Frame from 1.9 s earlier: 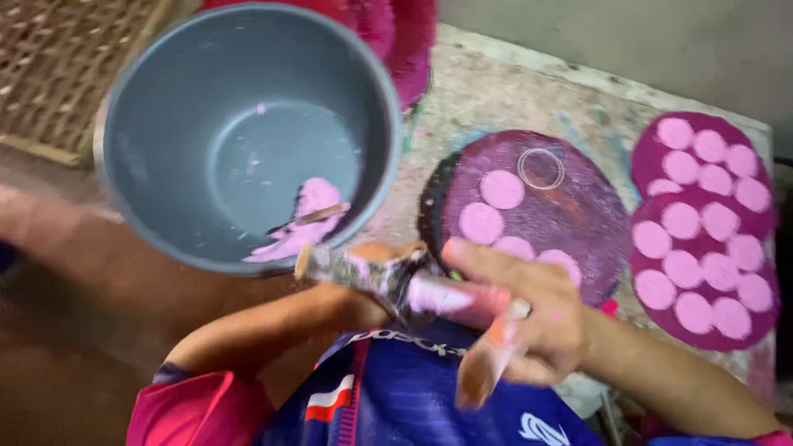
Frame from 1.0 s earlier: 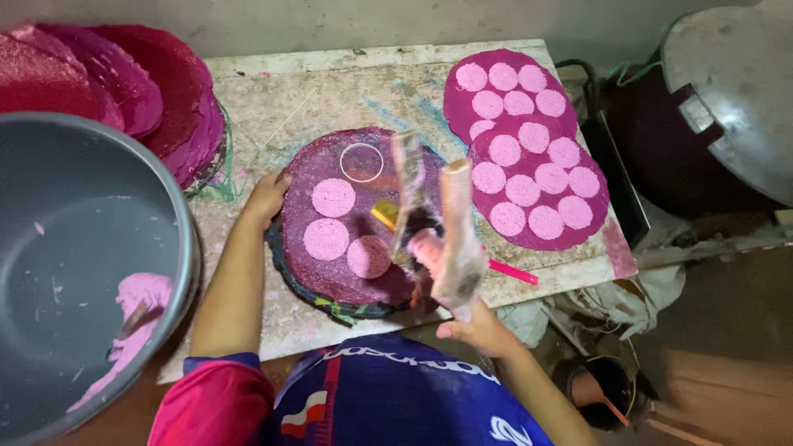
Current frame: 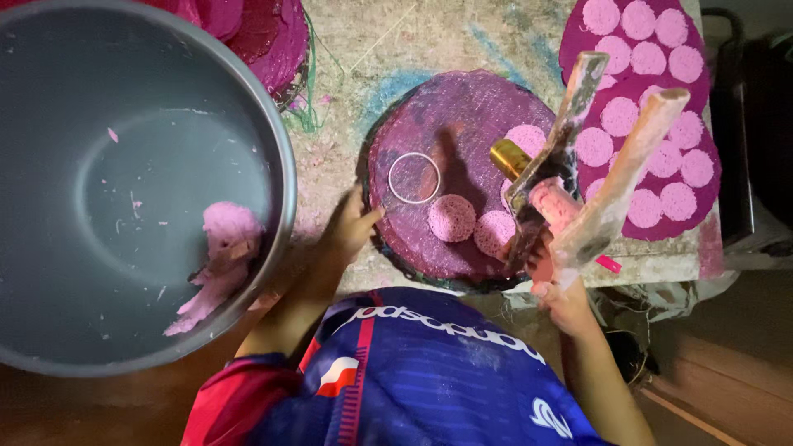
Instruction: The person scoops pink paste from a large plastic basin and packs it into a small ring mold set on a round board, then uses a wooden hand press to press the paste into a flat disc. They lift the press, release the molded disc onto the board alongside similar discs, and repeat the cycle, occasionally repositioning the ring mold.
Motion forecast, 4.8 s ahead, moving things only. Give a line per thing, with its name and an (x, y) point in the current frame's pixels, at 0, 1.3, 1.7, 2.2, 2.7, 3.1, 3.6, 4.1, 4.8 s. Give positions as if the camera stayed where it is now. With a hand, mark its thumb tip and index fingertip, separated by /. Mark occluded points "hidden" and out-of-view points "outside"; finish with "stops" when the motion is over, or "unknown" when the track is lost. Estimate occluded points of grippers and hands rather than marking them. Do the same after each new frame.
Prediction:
wooden hand press with brass barrel: (558, 202) (452, 181) (415, 167) (417, 151) (431, 149) (419, 142) (550, 165) (641, 218) (504, 159)
small white ring mold: (414, 177) (414, 177) (414, 177) (414, 177) (414, 177) (414, 177) (400, 187) (458, 168) (462, 177)
left hand: (385, 211)/(378, 177) (354, 120)/(371, 94) (313, 109)/(321, 100) (316, 79)/(331, 80) (333, 86)/(350, 81) (320, 71)/(341, 67) (399, 220)/(397, 148) (450, 195)/(462, 125) (396, 72)/(425, 92)
right hand: (538, 286)/(524, 226) (513, 183)/(493, 210) (458, 177)/(473, 235) (451, 170)/(465, 192) (463, 164)/(474, 201) (453, 161)/(460, 182) (592, 226)/(527, 197) (669, 287)/(598, 239) (544, 170)/(546, 215)

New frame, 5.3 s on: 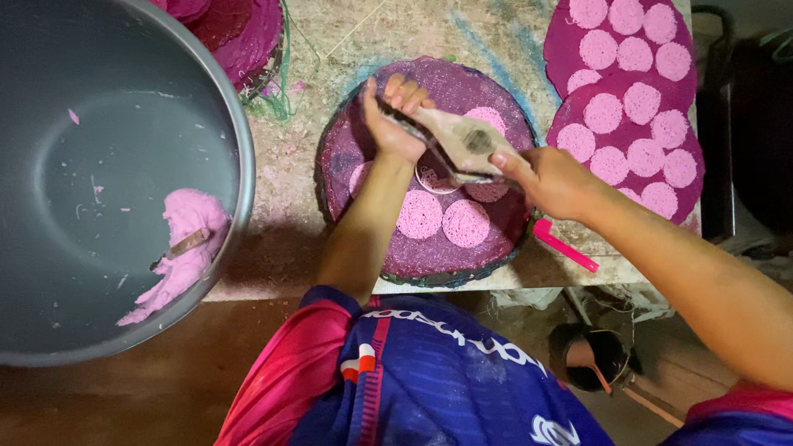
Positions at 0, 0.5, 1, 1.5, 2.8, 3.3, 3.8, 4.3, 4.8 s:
wooden hand press with brass barrel: (468, 144) (443, 142) (458, 131) (496, 128) (405, 387) (85, 304) outside outside outside
small white ring mold: (439, 171) (439, 171) (439, 171) (436, 168) (384, 110) stops
small wooden spatula: (186, 244) (186, 244) (186, 244) (186, 244) (186, 244) hidden hidden hidden (166, 253)
lump of pink paste: (188, 248) (188, 248) (188, 248) (188, 248) (188, 248) (188, 248) (188, 248) (188, 248) (124, 240)
left hand: (366, 70)/(387, 91) (347, 57)/(367, 81) (357, 50)/(380, 70) (424, 169)/(410, 122) (372, 384)/(374, 364) (77, 347)/(116, 316) (6, 273)/outside (11, 249)/outside outside
right hand: (495, 160)/(516, 182) (473, 155)/(488, 183) (484, 145)/(496, 167) (541, 193)/(504, 180) (457, 415)/(456, 353) (155, 164)/(128, 181) (211, 203)/(216, 193) (215, 178)/(224, 173) (203, 243)/(210, 237)

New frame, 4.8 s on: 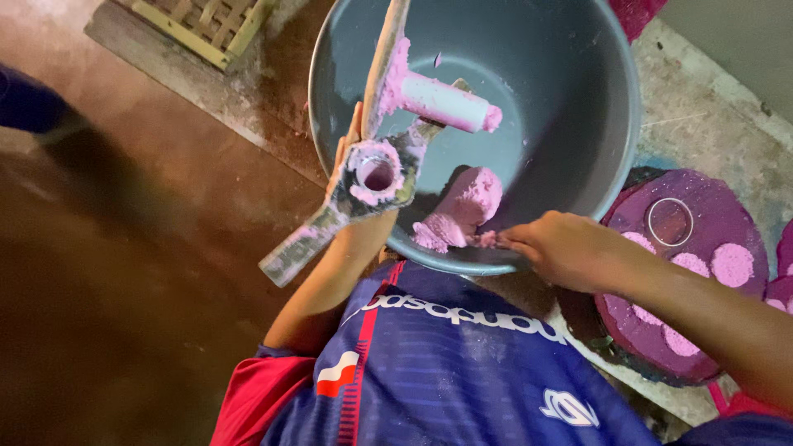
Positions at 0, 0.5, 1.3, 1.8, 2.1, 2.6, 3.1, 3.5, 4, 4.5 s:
wooden hand press with brass barrel: (382, 151) (438, 150) (434, 149) (428, 133) (419, 129) (389, 105) (406, 108) (365, 41) (366, 34) (592, 208)
small wooden spatula: (492, 239) (497, 146) (471, 183) (481, 170) (490, 151) (495, 120) (475, 151) (428, 142) (430, 138) (480, 189)
lump of pink paste: (463, 208) (438, 229) stops
left hand: (399, 151)/(358, 107) (447, 172)/(445, 121) (433, 176)/(439, 153) (431, 154)/(439, 100) (424, 166)/(423, 82) (405, 117)/(382, 32) (406, 121)/(399, 56) (372, 57)/outside (390, 50)/outside (511, 251)/(525, 238)
right hand: (519, 249)/(504, 240) (527, 163)/(524, 151) (500, 197)/(494, 181) (541, 196)/(531, 181) (611, 193)/(587, 171) (653, 177)/(625, 147) (541, 192)/(532, 166) (456, 187)/(452, 140) (461, 185)/(454, 150) (781, 257)/(775, 113)

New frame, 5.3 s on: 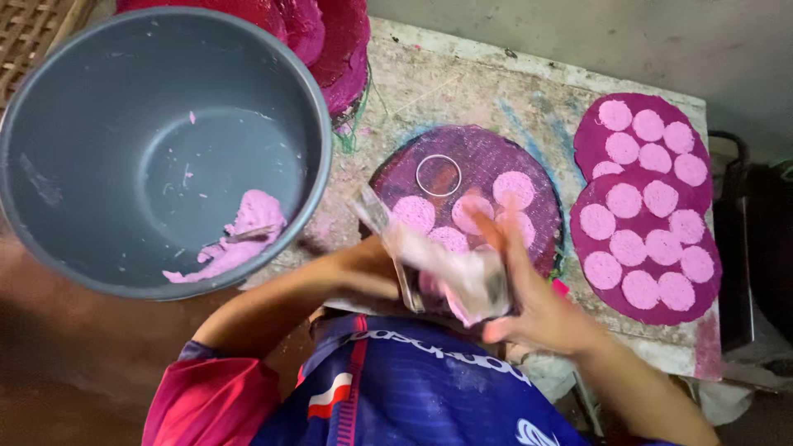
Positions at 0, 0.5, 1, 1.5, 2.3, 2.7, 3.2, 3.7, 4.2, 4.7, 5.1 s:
wooden hand press with brass barrel: (440, 273) (557, 249) (570, 267) (564, 283) (463, 234) (467, 239) (453, 226) (462, 226) (498, 219) (583, 249) (495, 217)
small white ring mold: (437, 175) (437, 175) (437, 175) (433, 253) (433, 248) (433, 248) (433, 248) (433, 248) (433, 248) (424, 211) (417, 200)
round purple mesh mat: (465, 213) (460, 216) (460, 231) (463, 221) stops
left hand: (435, 310)/(453, 288) (400, 157)/(406, 138) (397, 269)/(380, 215) (427, 278)/(430, 213) (389, 156)/(402, 158) (396, 170)/(412, 175) (388, 147)/(399, 155) (403, 148)/(413, 153) (429, 228)/(438, 195) (424, 243)/(419, 173) (407, 155)/(429, 143)
right hand: (481, 333)/(463, 254) (540, 336)/(546, 280) (539, 342)/(530, 298) (528, 356)/(524, 308) (502, 261)/(501, 308) (498, 263)/(506, 311) (475, 252)/(477, 285) (490, 249)/(495, 286) (525, 267)/(496, 267) (610, 308)/(563, 262) (533, 245)/(495, 261)

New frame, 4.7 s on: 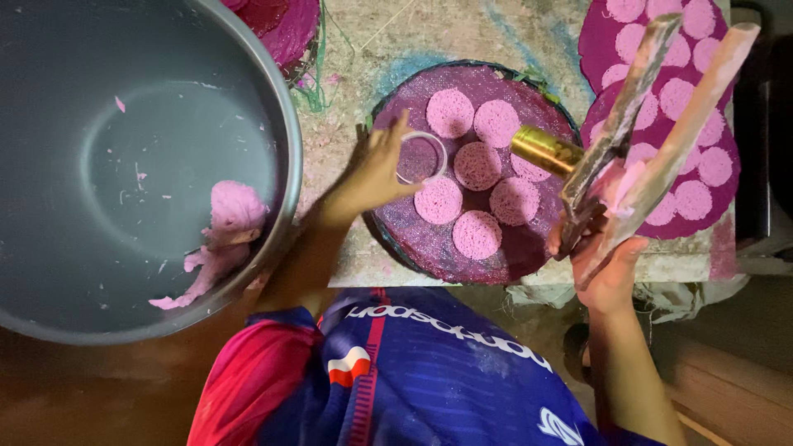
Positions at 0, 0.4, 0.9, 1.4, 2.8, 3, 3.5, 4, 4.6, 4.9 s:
wooden hand press with brass barrel: (613, 180) (502, 152) (417, 116) (429, 103) (517, 137) (555, 158) (596, 177) (586, 163) (312, 33) (296, 58)
small white ring mold: (420, 159) (410, 149) (410, 149) (410, 149) (410, 149) (410, 149) (410, 149) (414, 149) (319, 229) (325, 234)
left hand: (424, 191)/(405, 111) (389, 97)/(411, 72) (295, 46)/(331, 66) (318, 32)/(345, 57) (415, 213)/(425, 194) (416, 221)/(431, 198) (396, 172)/(409, 143) (416, 175)/(408, 95) (344, 248)/(296, 195) (346, 247)/(319, 202)
right hand: (651, 247)/(587, 194) (551, 181)/(506, 201) (459, 130)/(473, 156) (462, 120)/(479, 134) (555, 192)/(523, 185) (584, 222)/(542, 201) (611, 240)/(568, 217) (605, 221)/(558, 209) (304, 66)/(338, 46) (302, 95)/(314, 60)

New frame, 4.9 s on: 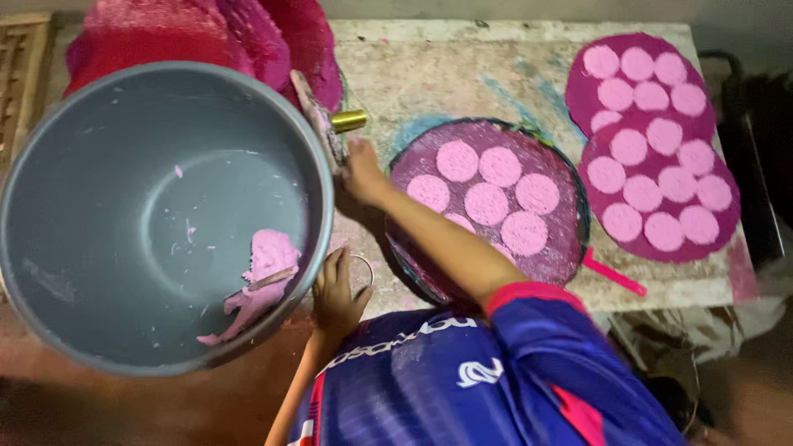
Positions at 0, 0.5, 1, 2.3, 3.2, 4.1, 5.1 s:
wooden hand press with brass barrel: (325, 128) (326, 130) (326, 130) (326, 130) (496, 85) (681, 184) (773, 213)
round purple mesh mat: (486, 208) (480, 220) (487, 219) (692, 227) stops
round maroon mesh mat: hidden hidden hidden (499, 212) (499, 212) (505, 214) (492, 197)
left hand: (372, 289)/(346, 248) (395, 237)/(385, 208) (400, 225)/(398, 203) (426, 191)/(427, 171) (399, 272)/(399, 251) (494, 318)/(502, 275) (428, 138)/(424, 129)
right hand: (330, 157)/(340, 128) (563, 194)/(564, 181) (566, 185)/(569, 183) (582, 134)/(584, 123) (491, 157)/(501, 135) (646, 241)/(651, 222) (721, 256)/(734, 239)

